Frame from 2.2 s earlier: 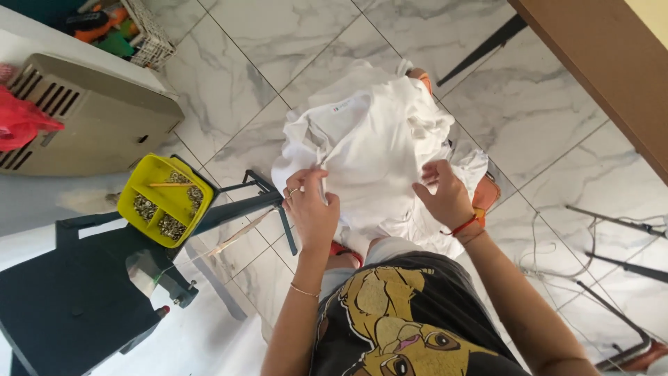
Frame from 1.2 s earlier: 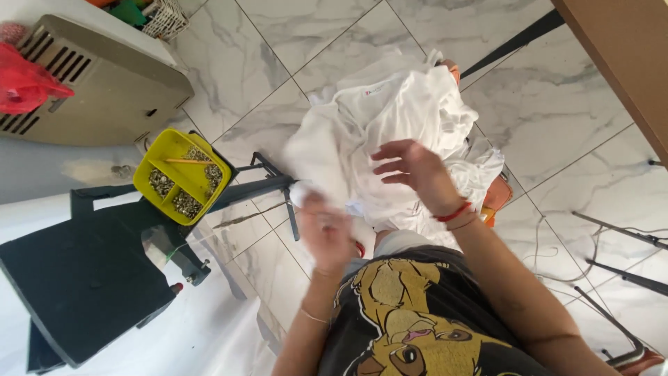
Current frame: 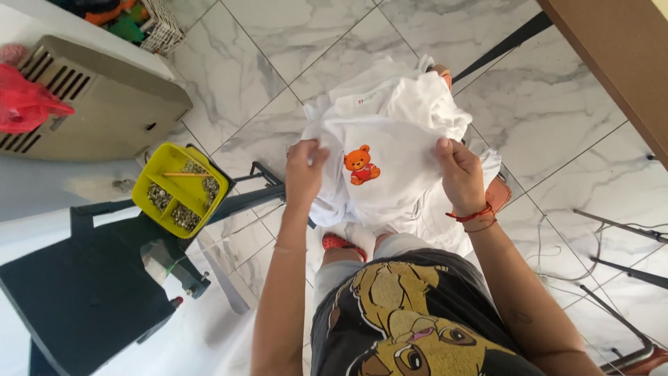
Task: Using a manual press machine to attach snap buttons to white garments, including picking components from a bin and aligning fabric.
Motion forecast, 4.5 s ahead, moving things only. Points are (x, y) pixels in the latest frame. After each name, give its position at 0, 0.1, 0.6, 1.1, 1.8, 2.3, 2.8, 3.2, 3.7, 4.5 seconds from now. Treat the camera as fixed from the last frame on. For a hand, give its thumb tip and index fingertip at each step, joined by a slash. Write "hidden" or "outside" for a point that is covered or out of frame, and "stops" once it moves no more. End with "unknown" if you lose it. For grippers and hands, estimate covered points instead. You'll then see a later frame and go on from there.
white baby garment with orange bear print: (376, 165) (373, 158) (368, 166) (370, 166) (377, 159) (372, 156) stops
left hand: (327, 151)/(317, 147) (292, 133)/(291, 136) (366, 214)/(358, 186) (323, 150)/(317, 163) (342, 96)/(335, 96) (415, 141)/(419, 126) (418, 147)/(424, 134) (417, 150)/(425, 141) (434, 143)/(416, 142) (431, 144)/(426, 143)
right hand: (446, 139)/(436, 154) (454, 138)/(442, 153) (432, 148)/(433, 153) (422, 154)/(428, 143) (420, 156)/(421, 135) (435, 131)/(433, 129) (440, 134)/(444, 133) (430, 135)/(435, 129) stops

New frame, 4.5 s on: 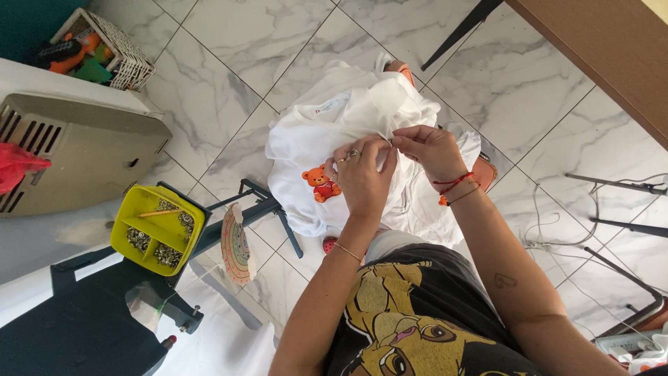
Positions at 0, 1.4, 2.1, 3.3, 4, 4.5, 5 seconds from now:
white baby garment with orange bear print: (334, 167) (286, 310) (254, 304) (252, 276) (244, 291) (276, 307) (319, 164)
left hand: (390, 148)/(385, 148) (210, 367)/(207, 364) (177, 358)/(180, 351) (183, 339)/(192, 334) (193, 348)/(200, 342) outside (380, 224)/(376, 209)
right hand: (391, 139)/(394, 133) (229, 334)/(240, 340) (168, 352)/(172, 326) (231, 285)/(247, 276) (201, 318)/(205, 315) (281, 316)/(300, 293) (440, 152)/(439, 144)

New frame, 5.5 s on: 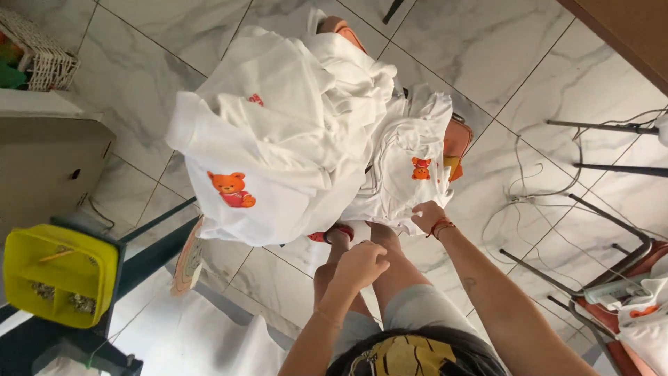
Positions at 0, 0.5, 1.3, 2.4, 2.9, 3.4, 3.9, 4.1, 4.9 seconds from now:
white baby garment with orange bear print: (409, 172) (411, 170) (431, 168) (349, 319) outside outside outside (204, 360) outside
left hand: (385, 262)/(385, 253) (384, 203)/(382, 203) (425, 211)/(421, 206) (308, 308)/(294, 284) outside outside outside outside outside
right hand: (413, 217)/(412, 211) (433, 203)/(434, 194) (447, 179)/(449, 186) outside/(395, 301) outside outside (258, 362)/(260, 362) (218, 351)/(220, 350) outside

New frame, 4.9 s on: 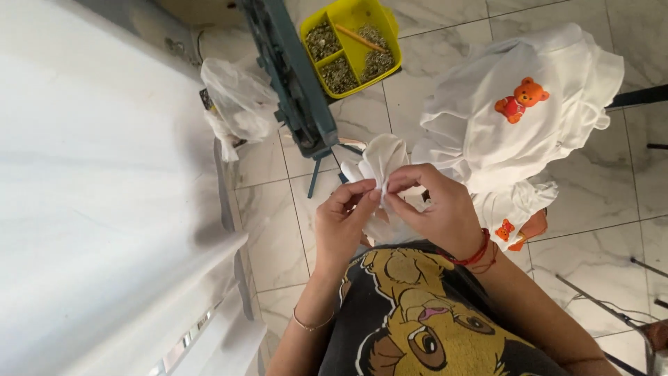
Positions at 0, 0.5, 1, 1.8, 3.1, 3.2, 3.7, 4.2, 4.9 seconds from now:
white baby garment with orange bear print: (378, 183) (356, 167) (368, 168) (378, 169) (378, 171) (378, 169) (360, 168) (352, 166) (328, 177)
left hand: (381, 194)/(377, 185) (367, 186)/(354, 179) (360, 188)/(354, 181) (360, 190)/(363, 174) (358, 203)/(359, 193) (358, 203)/(358, 192) (378, 174)/(374, 167) (383, 165)/(380, 159) (348, 180)/(347, 180)
right hand: (387, 194)/(389, 178) (387, 171)/(386, 162) (394, 152)/(398, 135) (406, 141)/(412, 125) (403, 124)/(403, 103) (403, 121)/(394, 110) (381, 166)/(377, 157) (392, 164)/(391, 156) (325, 47)/(327, 48)

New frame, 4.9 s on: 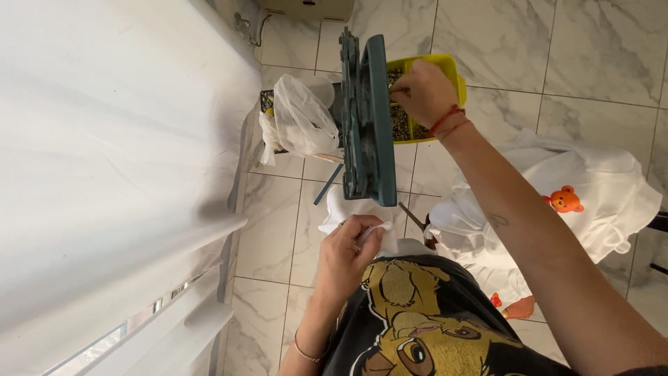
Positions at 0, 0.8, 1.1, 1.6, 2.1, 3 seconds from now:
white baby garment with orange bear print: (360, 221) (346, 231) (343, 227) (354, 227) (355, 221) (346, 229)
left hand: (377, 232)/(377, 231) (355, 236)/(357, 236) (354, 236)/(354, 232) (361, 234)/(363, 233) (358, 234)/(360, 233) (354, 236)/(355, 233)
right hand: (391, 90)/(392, 91) (391, 86)/(398, 80) (373, 165)/(382, 177) (372, 187)/(377, 194) (417, 123)/(415, 120) (427, 118)/(422, 116)

